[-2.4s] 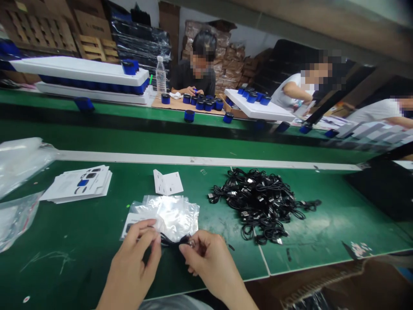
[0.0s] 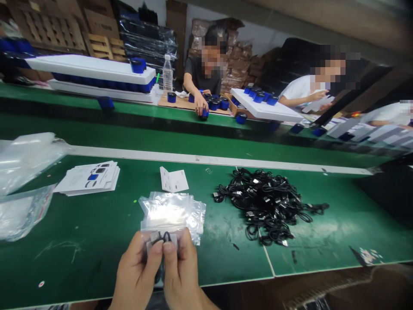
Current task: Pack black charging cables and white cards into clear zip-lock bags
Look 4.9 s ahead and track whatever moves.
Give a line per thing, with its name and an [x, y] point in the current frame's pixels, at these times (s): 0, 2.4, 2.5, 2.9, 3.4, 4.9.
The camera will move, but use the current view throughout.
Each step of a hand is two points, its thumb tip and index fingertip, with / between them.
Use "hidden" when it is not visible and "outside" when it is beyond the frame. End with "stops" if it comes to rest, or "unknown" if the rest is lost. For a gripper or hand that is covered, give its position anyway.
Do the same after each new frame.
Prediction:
clear zip-lock bag: hidden [161, 225] [160, 224] [162, 233] [157, 233] [157, 235]
right hand: [166, 242]/[161, 243] [170, 242]/[168, 239] [172, 243]/[167, 232] [156, 262]/[146, 257] [171, 238]/[169, 250] [167, 246]/[164, 259]

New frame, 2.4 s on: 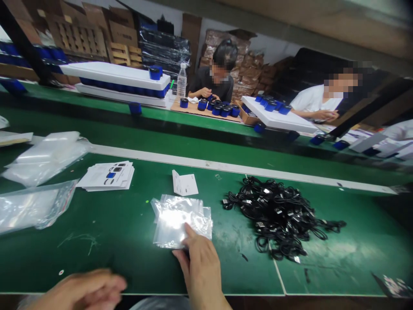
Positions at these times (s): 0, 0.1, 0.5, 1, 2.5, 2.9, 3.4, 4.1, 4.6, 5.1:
clear zip-lock bag: [172, 226] [172, 226] [174, 234] [169, 234] [168, 236] [148, 225] [148, 222] [150, 212] [150, 215] [151, 215]
right hand: [181, 245]/[179, 241] [183, 245]/[179, 234] [170, 262]/[161, 256] [183, 240]/[180, 252] [179, 248]/[175, 261] [172, 225]/[175, 222] [176, 178]/[179, 181] [192, 199]/[189, 206] [179, 190]/[185, 200] [174, 191]/[185, 181]

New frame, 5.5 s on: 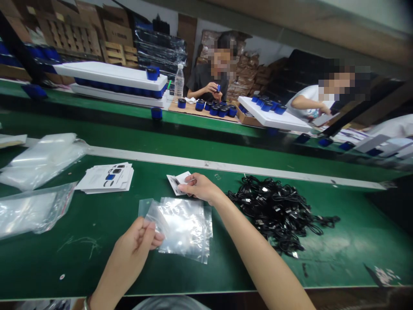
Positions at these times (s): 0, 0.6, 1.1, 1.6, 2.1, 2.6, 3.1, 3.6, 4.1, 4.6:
clear zip-lock bag: [152, 218] [152, 218] [143, 208] [140, 209] [154, 210] [154, 222] [164, 226] [159, 225] [158, 226] [164, 228]
folded white card: [181, 183] [185, 181] [156, 233] [171, 247] [167, 230] [159, 224] [162, 224] [156, 222] [154, 223] [161, 222]
coiled black charging cable: hidden hidden hidden hidden hidden hidden hidden [246, 202] [189, 245] [184, 247]
left hand: [157, 221]/[157, 233] [158, 222]/[157, 233] [140, 214]/[141, 224] [138, 215]/[135, 228] [162, 235]/[163, 245] [169, 242]/[173, 248] [172, 243]/[169, 255] [174, 231]/[171, 245] [172, 231]/[173, 236] [170, 246]/[173, 246]
right hand: [176, 188]/[184, 182] [183, 177]/[184, 182] [160, 245]/[153, 252] [166, 256]/[160, 259] [174, 243]/[167, 251] [175, 240]/[168, 238] [176, 238]/[170, 238] [238, 197]/[233, 196] [189, 246]/[182, 257] [187, 266]/[169, 256]

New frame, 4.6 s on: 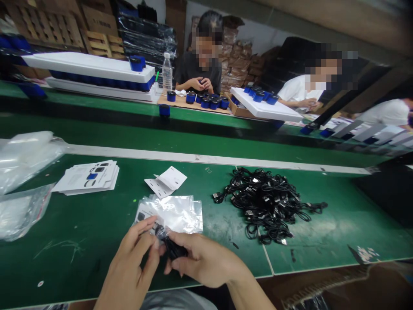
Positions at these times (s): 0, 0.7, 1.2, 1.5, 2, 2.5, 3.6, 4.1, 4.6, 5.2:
clear zip-lock bag: [150, 226] [149, 229] [148, 248] [154, 250] [153, 253] [157, 255] [150, 267] hidden hidden hidden
folded white card: [146, 220] [145, 226] [144, 248] [150, 253] [149, 256] [156, 261] [148, 273] hidden hidden hidden
coiled black charging cable: [169, 244] [151, 235] [144, 248] [155, 252] [157, 253] [158, 259] [152, 272] hidden hidden hidden
left hand: [155, 244]/[160, 244] [162, 255]/[168, 255] unknown
right hand: [171, 263]/[152, 255] [168, 241]/[168, 232] [168, 238]/[168, 233] [173, 234]/[176, 244] [171, 234]/[173, 244] [158, 249]/[152, 252] [157, 251]/[153, 271] [182, 204]/[179, 195] [184, 236]/[187, 223] [176, 231]/[175, 242]

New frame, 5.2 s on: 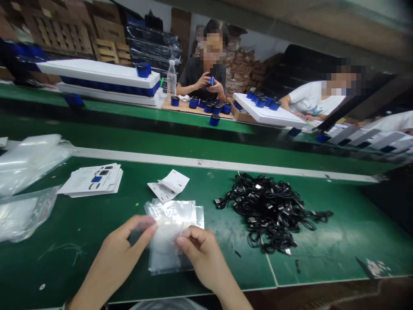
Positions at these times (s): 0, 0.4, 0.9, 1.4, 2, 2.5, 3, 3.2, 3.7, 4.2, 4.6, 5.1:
clear zip-lock bag: [169, 239] [165, 240] [163, 234] [163, 233] [152, 228] [138, 208] [132, 196] [125, 193] [141, 205] [156, 220] [153, 229] [154, 232]
folded white card: [173, 183] [173, 183] [173, 183] [173, 183] [173, 183] [171, 181] [148, 235] [145, 245] [148, 255] [164, 231] [155, 231] [152, 229]
left hand: [154, 224]/[151, 221] [162, 250]/[164, 244] [161, 243]/[154, 263] [163, 244]/[155, 265] [147, 235]/[140, 253] [136, 222]/[135, 237] [124, 216]/[131, 223] [117, 219]/[120, 228] [134, 228]/[132, 242] [157, 241]/[157, 254] [165, 259]/[172, 263] [171, 240]/[166, 259]
right hand: [178, 237]/[177, 249] [162, 249]/[169, 257] [163, 255]/[161, 254] [169, 242]/[168, 256] [178, 209]/[181, 198] [173, 195]/[170, 182] [166, 247]/[160, 251] [150, 249]/[162, 231] [158, 262]/[151, 257] [171, 247]/[166, 259] [177, 246]/[169, 241] [223, 210]/[209, 194]

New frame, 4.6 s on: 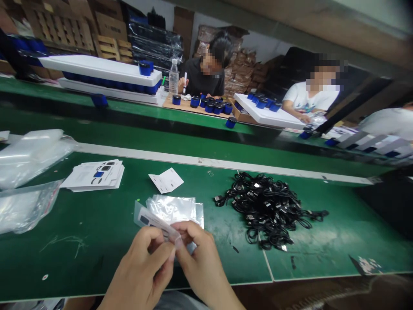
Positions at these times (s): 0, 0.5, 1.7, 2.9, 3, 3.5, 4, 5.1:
clear zip-lock bag: [155, 223] [155, 226] [155, 215] [171, 236] [173, 242] [163, 249] [171, 245] [163, 256]
folded white card: [157, 225] [154, 224] [154, 212] [169, 234] [170, 242] [159, 249] [169, 250] [161, 261]
coiled black charging cable: hidden hidden [178, 243] [169, 235] [168, 242] [154, 246] [169, 251] [164, 265]
left hand: [166, 251]/[172, 255] [172, 234]/[167, 252] [164, 232]/[164, 235] [170, 254]/[178, 258] [175, 258]/[183, 264] [171, 242]/[167, 232] [163, 228]/[158, 236] [163, 228]/[161, 243]
right hand: [178, 239]/[170, 234] [222, 207]/[209, 191] [179, 246]/[176, 238] [182, 242]/[179, 247] [184, 238]/[188, 234] [182, 237]/[179, 224] [188, 234]/[190, 246] [177, 234]/[178, 249]

